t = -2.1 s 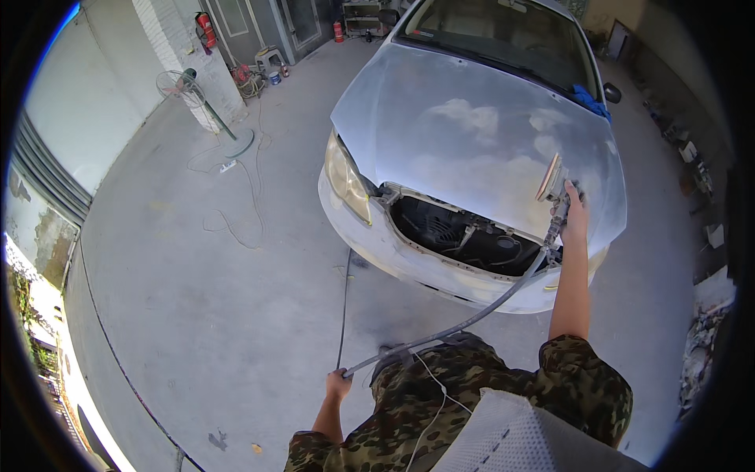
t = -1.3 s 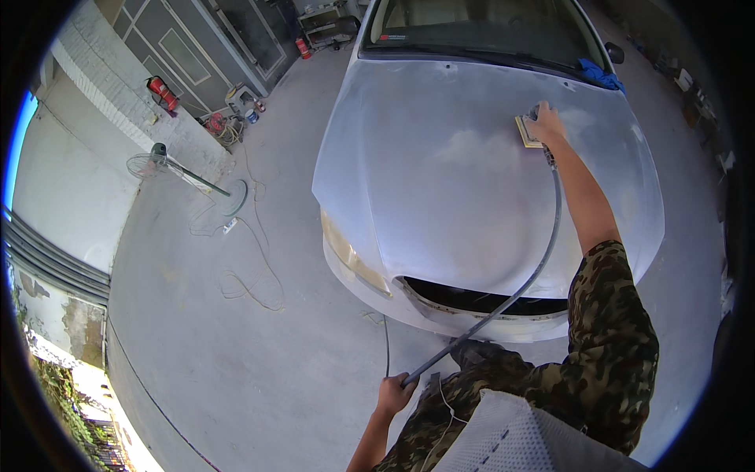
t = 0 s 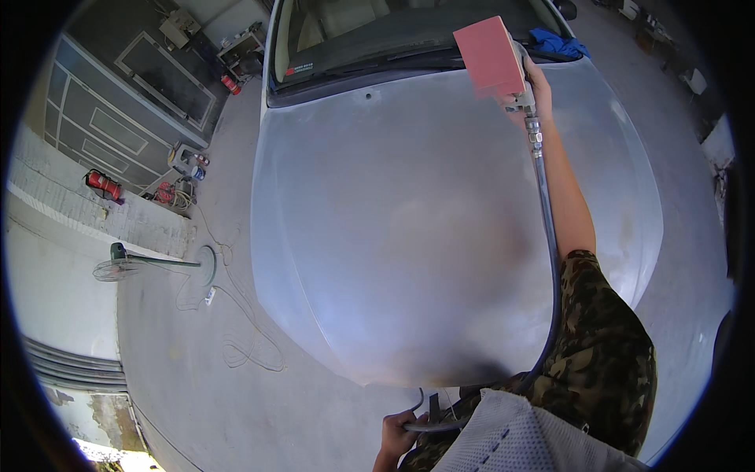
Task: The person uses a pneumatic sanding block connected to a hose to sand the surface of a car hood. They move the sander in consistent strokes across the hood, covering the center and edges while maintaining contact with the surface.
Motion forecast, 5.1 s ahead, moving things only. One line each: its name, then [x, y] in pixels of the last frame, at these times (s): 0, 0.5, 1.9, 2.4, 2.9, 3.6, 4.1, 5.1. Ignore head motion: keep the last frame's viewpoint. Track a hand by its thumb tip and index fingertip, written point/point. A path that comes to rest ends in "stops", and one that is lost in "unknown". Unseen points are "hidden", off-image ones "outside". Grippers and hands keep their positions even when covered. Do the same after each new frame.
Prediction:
pneumatic sanding block: [498, 64] [488, 154] [238, 427] [514, 319] [547, 247] [211, 370] [440, 199] [421, 94]
gray air hose: [554, 319] [523, 377] [435, 451] [499, 413] [459, 371] [243, 422] [413, 344] [445, 285]
left hand: [426, 416]/[414, 428] [392, 444]/[386, 456] [360, 468]/[365, 471] [390, 432]/[380, 433] [394, 427]/[389, 420] [205, 384]/[222, 367] [325, 404]/[327, 409] [348, 415]/[357, 422]
right hand: [529, 60]/[499, 55] [562, 145]/[503, 105] [242, 438]/[201, 409] [529, 339]/[554, 275] [572, 280]/[570, 224] [215, 378]/[214, 349] [448, 197]/[466, 180] [413, 81]/[419, 76]

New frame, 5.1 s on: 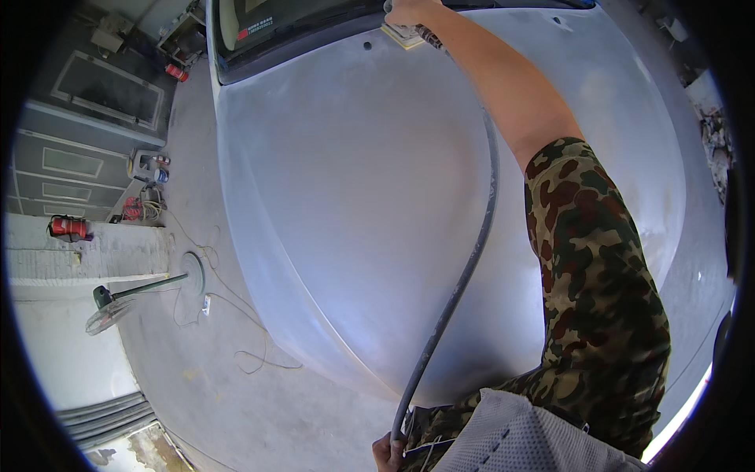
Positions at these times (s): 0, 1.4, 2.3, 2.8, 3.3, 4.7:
pneumatic sanding block: [406, 32] [432, 25] [432, 34] [517, 17] [471, 23] [512, 29]
gray air hose: [472, 262] [447, 243] [458, 284] [518, 256] [480, 288] [544, 267]
left hand: [401, 436]/[408, 435] [380, 427]/[389, 416] [437, 405]/[431, 391] [498, 400]/[481, 391] [502, 417]/[484, 411] [507, 417]/[488, 414]
right hand: [394, 17]/[400, 11] [418, 15]/outside [424, 26]/[426, 11] [517, 10]/[513, 4] [469, 8]/[462, 4] [507, 20]/[503, 3]

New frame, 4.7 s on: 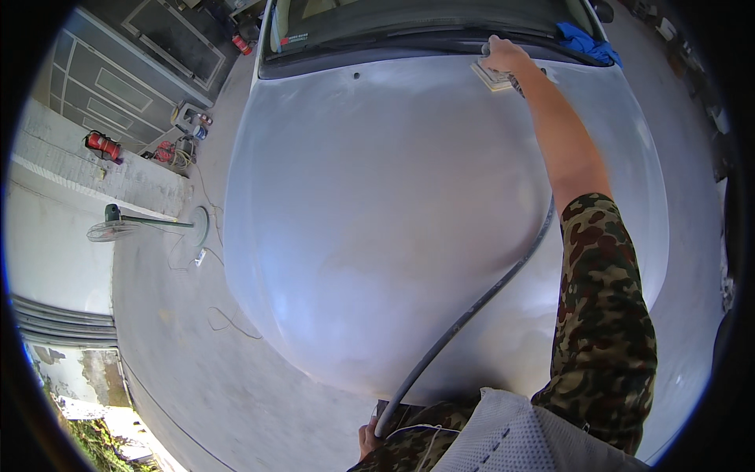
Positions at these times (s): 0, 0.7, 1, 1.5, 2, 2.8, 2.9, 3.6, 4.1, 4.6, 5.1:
pneumatic sanding block: [492, 73] [392, 88] [467, 83] [569, 109] [552, 98] [477, 88] [454, 90] [362, 150] [535, 108] [646, 183] [586, 115]
gray air hose: [478, 307] [463, 331] [475, 320] [509, 295] [505, 292] [512, 317] [509, 326] [500, 365] [532, 329] [552, 333] [554, 318]
left hand: [392, 433]/[373, 420] [391, 437]/[381, 431] [378, 423]/[369, 415] [378, 413]/[369, 400] [380, 417]/[371, 405] [399, 431]/[401, 434] [406, 432]/[411, 440] [436, 432]/[439, 440] [404, 425]/[415, 438] [404, 413]/[408, 430] [415, 429]/[424, 442]
right hand: [486, 64]/[491, 48] [381, 82]/[388, 61] [457, 74]/[467, 54] [561, 102]/[580, 87] [541, 90]/[559, 75] [463, 77]/[474, 55] [440, 78]/[448, 62] [347, 148]/[348, 125] [524, 97]/[539, 77] [646, 170]/[658, 167] [585, 98]/[594, 84]

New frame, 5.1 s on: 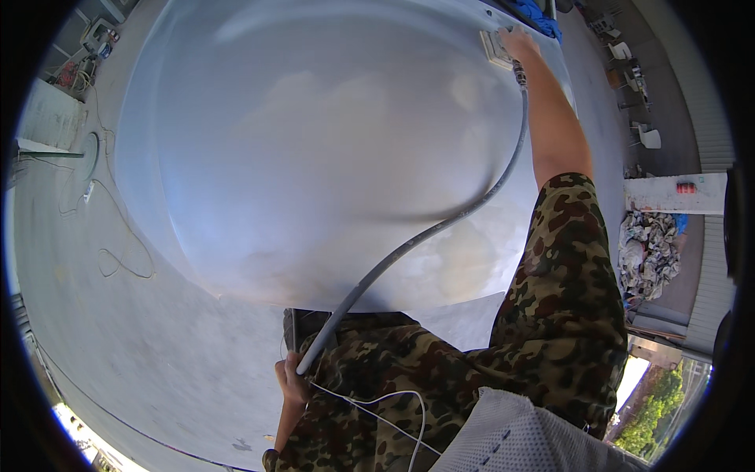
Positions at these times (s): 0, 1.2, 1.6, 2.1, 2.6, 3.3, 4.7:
pneumatic sanding block: [498, 48] [466, 28] [560, 117] [498, 47] [292, 10] [391, 12] [481, 50]
gray air hose: [439, 228] [423, 224] [443, 243] [441, 243] [401, 298] [415, 195] [477, 242]
left hand: [286, 352]/[301, 370] [273, 359]/[289, 378] [279, 334]/[288, 356] [285, 350]/[298, 369] [307, 370]/[318, 389] [363, 343]/[348, 351] [372, 359]/[366, 357]
right hand: [500, 31]/[514, 26] outside [563, 98]/[575, 102] [497, 32]/[513, 22] outside outside [487, 39]/[494, 29]

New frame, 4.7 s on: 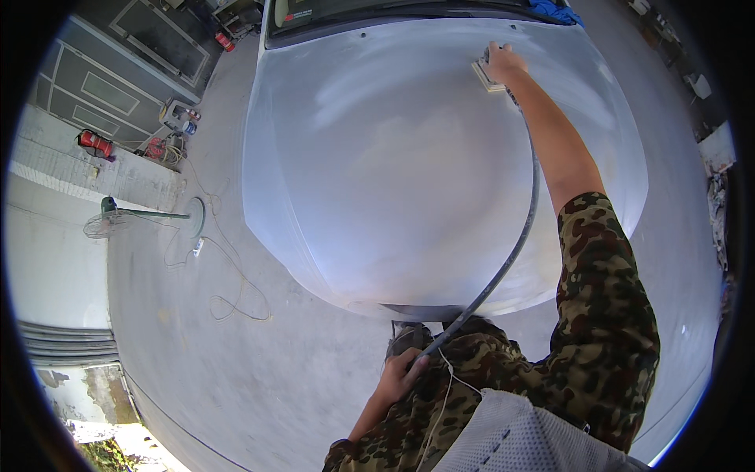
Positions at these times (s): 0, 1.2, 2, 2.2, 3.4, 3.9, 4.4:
pneumatic sanding block: [490, 74] [395, 74] [585, 103] [569, 91] [318, 107] [513, 76] [597, 128]
gray air hose: [516, 251] [469, 312] [555, 251] [553, 243] [450, 331] [540, 277] [562, 259]
left hand: [425, 358]/[423, 359] [405, 366]/[404, 367] [455, 324]/[447, 327] [446, 329]/[439, 332] [406, 374]/[402, 376] [454, 345]/[449, 344] [449, 344]/[444, 342]
right hand: [488, 62]/[492, 48] [391, 61]/[394, 47] [589, 92]/[594, 85] [574, 80]/[578, 73] [319, 104]/[315, 85] [510, 68]/[518, 52] [600, 117]/[611, 113]

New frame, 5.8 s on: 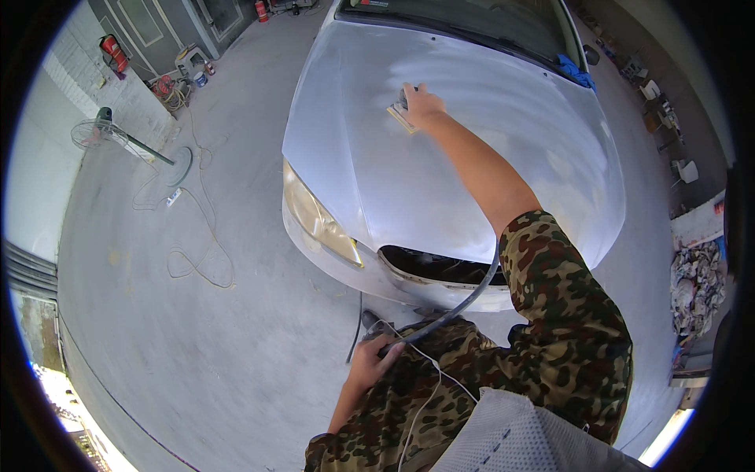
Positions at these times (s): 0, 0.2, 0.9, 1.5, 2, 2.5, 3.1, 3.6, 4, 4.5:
pneumatic sanding block: [402, 113] [451, 113] [579, 181] [559, 161] [459, 113] [391, 116] [524, 141] [577, 187] [556, 172] [459, 124]
gray air hose: [466, 301] [484, 298] [539, 277] [539, 276] [494, 283] [472, 300] [522, 292] [547, 288] [547, 283] [501, 288]
left hand: [400, 345]/[395, 345] [415, 334]/[409, 333] [440, 314]/[433, 313] [434, 312]/[425, 311] [411, 325]/[406, 324] [407, 335]/[401, 336] [444, 302]/[438, 302] [453, 300]/[447, 299] [446, 299]/[439, 298] [422, 309]/[417, 310]
right hand: [402, 112]/[406, 87] [451, 111]/[458, 91] [582, 178]/[593, 173] [563, 156]/[572, 150] [460, 112]/[468, 94] [391, 116]/[393, 92] [525, 141]/[535, 124] [577, 185]/[590, 177] [556, 172]/[568, 161] [460, 125]/[467, 104]

